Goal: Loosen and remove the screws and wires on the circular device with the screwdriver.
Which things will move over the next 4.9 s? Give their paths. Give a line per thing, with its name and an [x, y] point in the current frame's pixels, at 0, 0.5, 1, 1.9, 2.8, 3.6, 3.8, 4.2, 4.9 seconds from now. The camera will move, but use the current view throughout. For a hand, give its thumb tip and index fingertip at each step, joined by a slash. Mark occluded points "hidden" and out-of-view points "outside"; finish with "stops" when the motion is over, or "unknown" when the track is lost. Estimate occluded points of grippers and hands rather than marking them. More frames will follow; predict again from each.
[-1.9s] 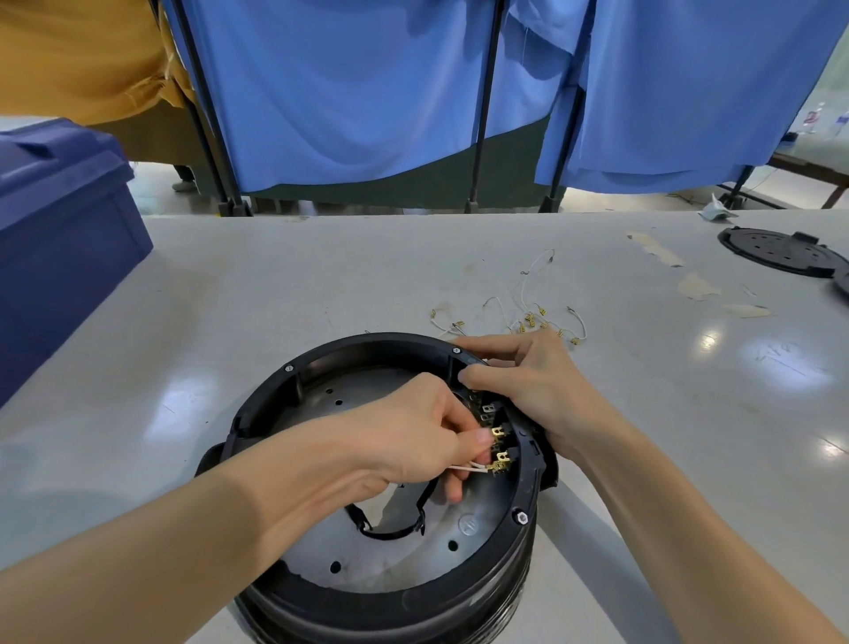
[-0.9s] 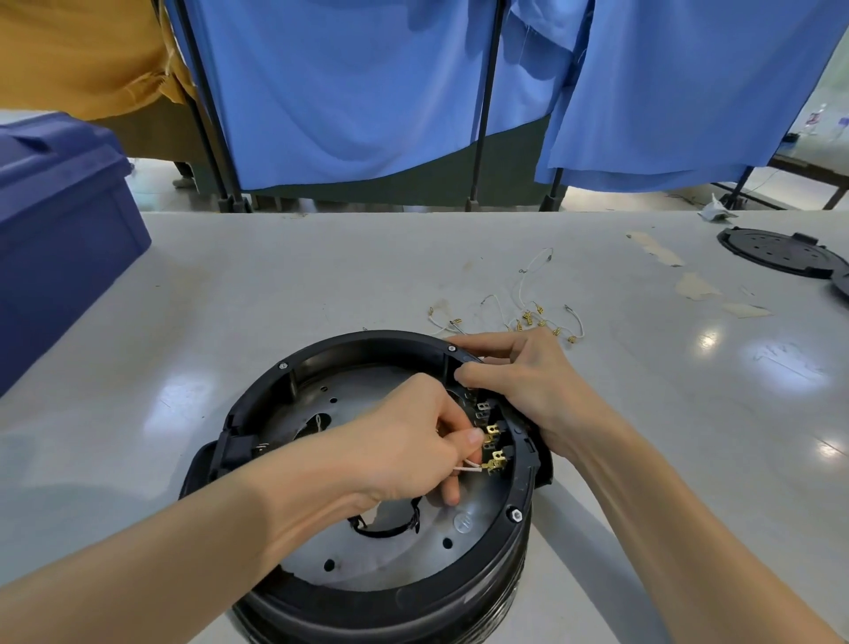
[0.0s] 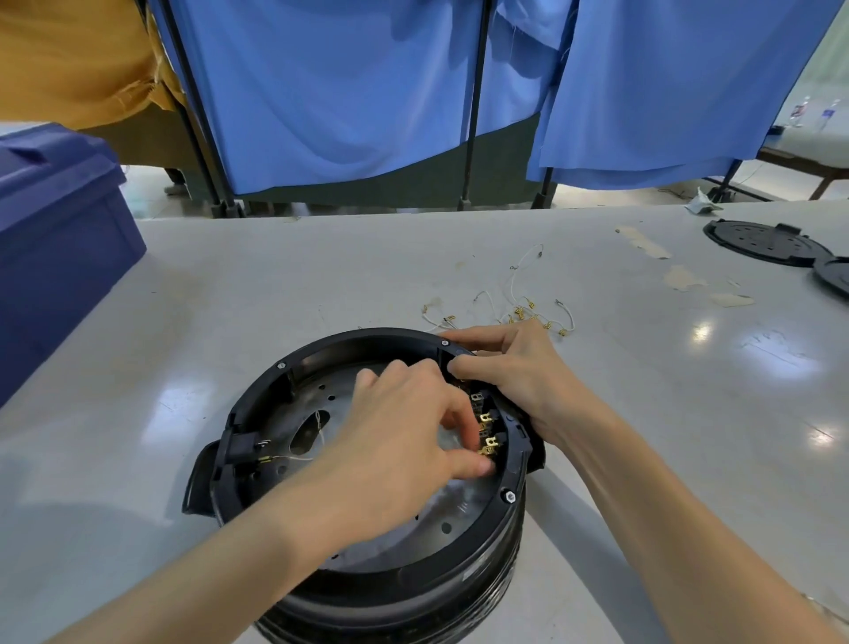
round black cooker base: [371, 475] [369, 472] [376, 481] [385, 446] [387, 462] [389, 493] [388, 498] stops
white wire with brass connectors: [486, 450] [482, 450] [448, 451] [505, 304] hidden hidden hidden hidden hidden
white wire with brass connectors: [321, 430] [321, 430] [321, 430] [321, 430] [321, 430] [297, 452] [292, 457] [282, 466] [280, 468]
left hand: [508, 452]/[485, 443] [495, 438]/[462, 450] [460, 450]/[444, 450] [427, 313]/[439, 281] [405, 337]/[414, 325] [338, 350]/[363, 323] stops
right hand: [448, 374]/[429, 342] [442, 370]/[429, 341] [448, 373]/[424, 339] [517, 291]/[523, 296] [412, 327]/[426, 333] [281, 459]/[299, 468] [292, 454]/[315, 461] [316, 447]/[332, 458] [315, 449]/[321, 463]

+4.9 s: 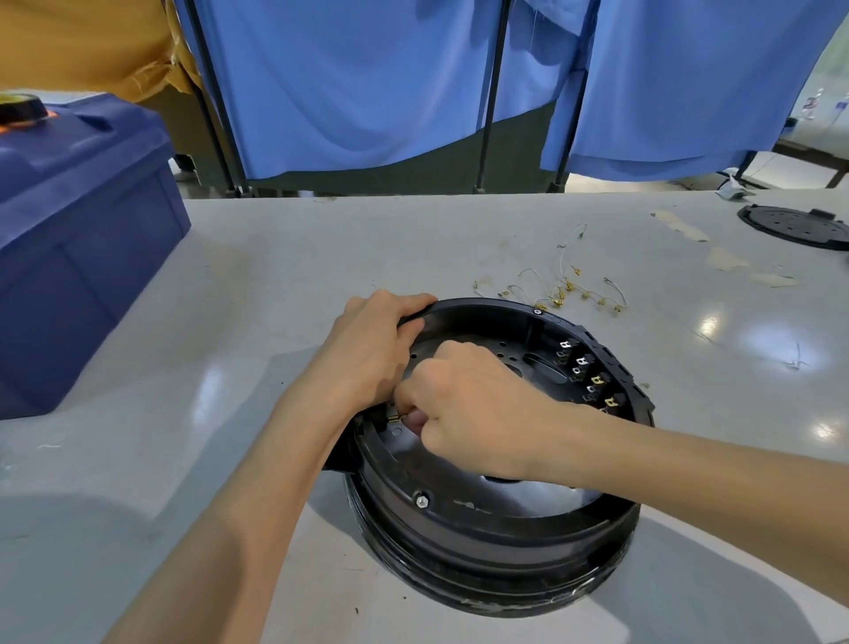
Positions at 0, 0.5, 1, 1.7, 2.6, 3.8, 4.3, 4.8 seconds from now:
round black cooker base: [494, 451] [492, 453] [494, 453] [497, 426] [498, 425] [530, 467] [511, 453] [509, 423]
teal-handled screwdriver: hidden hidden hidden hidden [583, 323] [587, 314] [589, 313] [564, 289]
small black power socket: [373, 420] [373, 420] [373, 420] [373, 420] [373, 420] [426, 491] [481, 509] [580, 466]
white wire with ring terminal: [465, 379] [465, 379] [465, 379] [465, 379] [465, 379] [522, 470] [544, 449] [579, 408]
white wire with brass connectors: [398, 418] [397, 418] [401, 417] [565, 288] hidden hidden hidden hidden
left hand: [417, 313]/[441, 292] [414, 313]/[442, 302] [415, 313]/[443, 300] [447, 308]/[450, 275] [450, 298]/[459, 285] [424, 315]/[399, 323] [384, 323]/[397, 321] [385, 319]/[402, 315]
right hand: [414, 407]/[434, 416] [437, 418]/[441, 420] [431, 415]/[442, 424] [564, 262]/[560, 274] [564, 321]/[582, 341] [564, 362]/[614, 339] [559, 352]/[620, 335] [531, 317]/[564, 297]

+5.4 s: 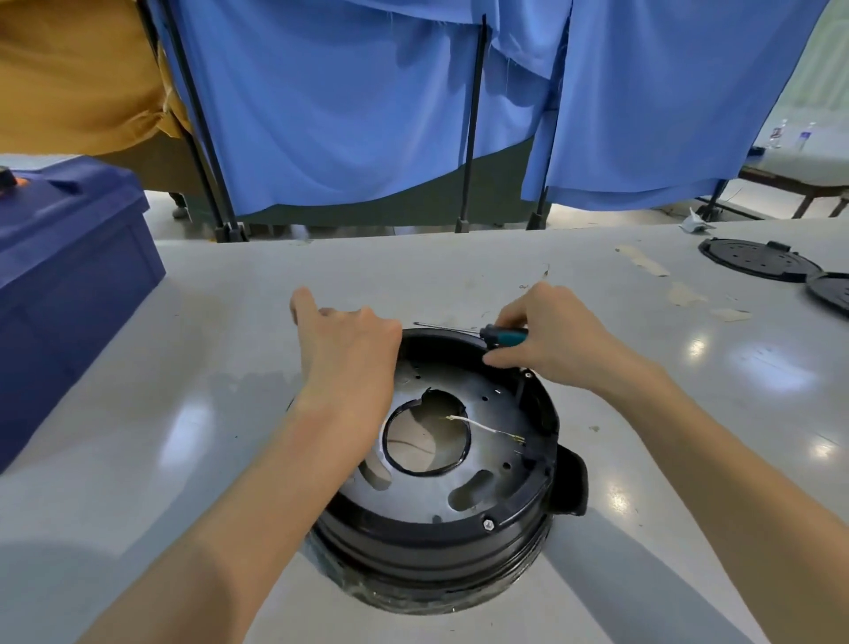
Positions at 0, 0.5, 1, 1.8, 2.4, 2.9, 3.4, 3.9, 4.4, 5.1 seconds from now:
round black cooker base: [427, 462] [413, 455] [412, 444] [384, 430] [383, 431] [385, 427] [384, 427] [385, 427] [383, 429] [378, 431]
teal-handled screwdriver: [496, 336] [476, 304] [534, 318] [534, 391] [514, 398] [505, 399] [501, 396] [524, 392] [530, 391] [532, 389]
small black power socket: [539, 450] [526, 404] [520, 386] [484, 359] stops
white wire with ring terminal: [484, 426] [502, 404] [499, 393] [456, 355] [459, 355] [458, 355] [458, 354] [457, 353] [456, 354] [450, 354]
left hand: [341, 361]/[369, 361] [500, 389]/[499, 397] [497, 370]/[492, 390] [453, 356]/[460, 354] [452, 356]/[460, 364] [453, 357]/[459, 367] [454, 355]/[459, 358] [453, 352]/[457, 357] [449, 351]/[455, 362] [441, 351]/[446, 361]
right hand: [483, 356]/[500, 346] [447, 315]/[472, 322] [527, 317]/[528, 312] [532, 382]/[493, 379] [509, 385]/[474, 366] [505, 398]/[508, 413] [489, 393]/[505, 396] [508, 377]/[516, 391] stops

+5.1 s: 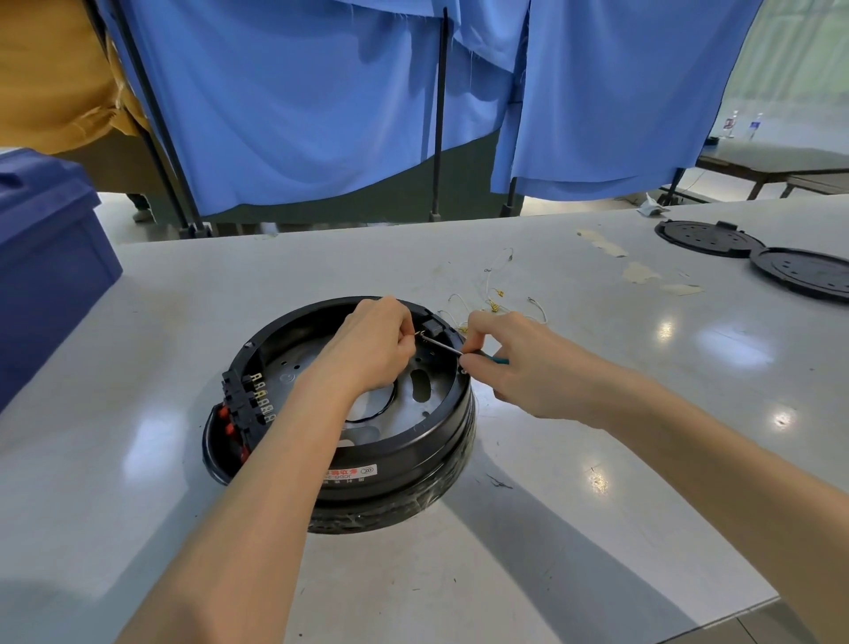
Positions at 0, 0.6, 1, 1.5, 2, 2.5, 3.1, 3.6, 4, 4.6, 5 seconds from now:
round black cooker base: [345, 412] [345, 411] [343, 411] [346, 406] [341, 408] [341, 410] [347, 422] [347, 421] [355, 419] stops
teal-handled screwdriver: [488, 359] [485, 360] [448, 356] [461, 351] [470, 350] [477, 343] [493, 359] hidden hidden hidden hidden
left hand: [404, 330]/[410, 341] [399, 333]/[410, 345] [410, 326]/[413, 337] [403, 325]/[403, 329] [405, 318]/[397, 331] [405, 317]/[399, 321] [432, 346]/[415, 319] [416, 329]/[418, 316] [429, 323]/[438, 296] [437, 327]/[424, 316] [443, 332]/[420, 317]
right hand: [462, 350]/[475, 363] [463, 349]/[469, 362] [438, 360]/[454, 354] [446, 337]/[457, 355] [453, 336]/[461, 353] [456, 337]/[464, 351] [502, 359]/[505, 351] [431, 376]/[421, 316] [447, 382]/[423, 343] [451, 382]/[413, 330] [452, 383]/[411, 330]

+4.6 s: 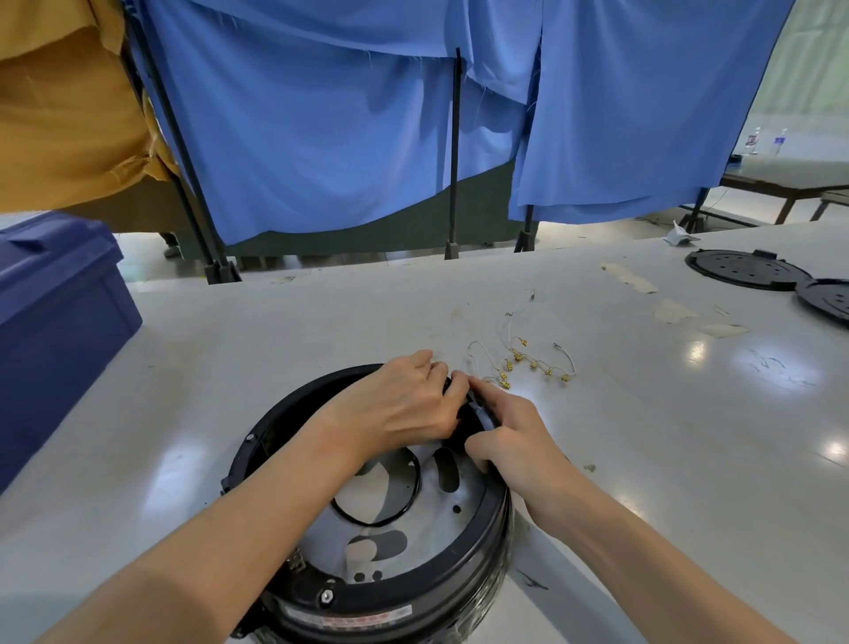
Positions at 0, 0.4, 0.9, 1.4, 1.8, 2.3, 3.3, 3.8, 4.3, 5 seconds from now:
small black power socket: hidden hidden [452, 404] hidden hidden hidden [465, 383] [470, 365] [455, 372] [467, 374]
white wire with ring terminal: hidden hidden [432, 415] [428, 416] [425, 416] [421, 416] [420, 388] [420, 372] [435, 380] [446, 389]
left hand: [457, 390]/[443, 376] [464, 396]/[438, 376] [441, 410]/[437, 347] [435, 414]/[452, 361] [431, 408]/[442, 370] [439, 409]/[444, 363] [440, 373]/[458, 348] [438, 378]/[438, 363] [391, 402]/[401, 408] [403, 411]/[411, 404]
right hand: [474, 459]/[431, 400] [475, 460]/[429, 399] [458, 442]/[434, 383] [451, 402]/[437, 406] [448, 399]/[434, 406] [451, 402]/[439, 392] [464, 381]/[474, 381] [435, 394]/[448, 348] [430, 408]/[442, 364] [455, 402]/[458, 367]

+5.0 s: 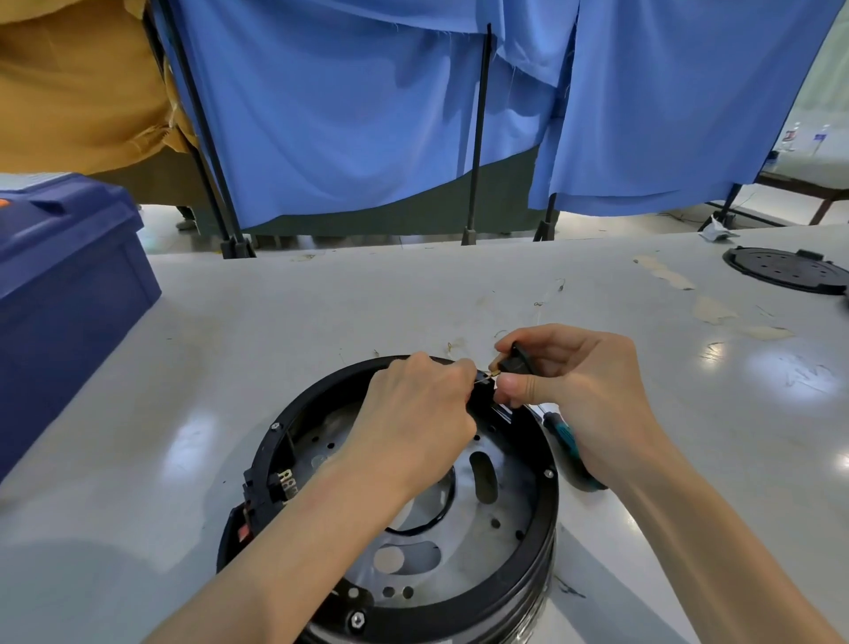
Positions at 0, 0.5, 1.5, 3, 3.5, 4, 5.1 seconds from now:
teal-handled screwdriver: [562, 436] [562, 436] [562, 436] [562, 436] [562, 436] [562, 436] [604, 336]
small black power socket: [515, 365] [537, 353] [524, 361] [526, 375] [524, 377] [514, 361] [460, 358]
white wire with ring terminal: [483, 380] [475, 350] [495, 360] hidden [503, 383] [488, 424] [498, 368]
left hand: [435, 400]/[445, 393] [456, 359]/[463, 364] [478, 354]/[472, 365] [495, 370]/[475, 395] [513, 393]/[483, 411] [509, 359]/[546, 324] [463, 369]/[492, 357]
right hand: [492, 394]/[498, 356] [515, 378]/[519, 344] [501, 390]/[505, 349] [514, 410]/[512, 358] [517, 416]/[508, 367] [520, 377]/[520, 344] [590, 312]/[559, 301]

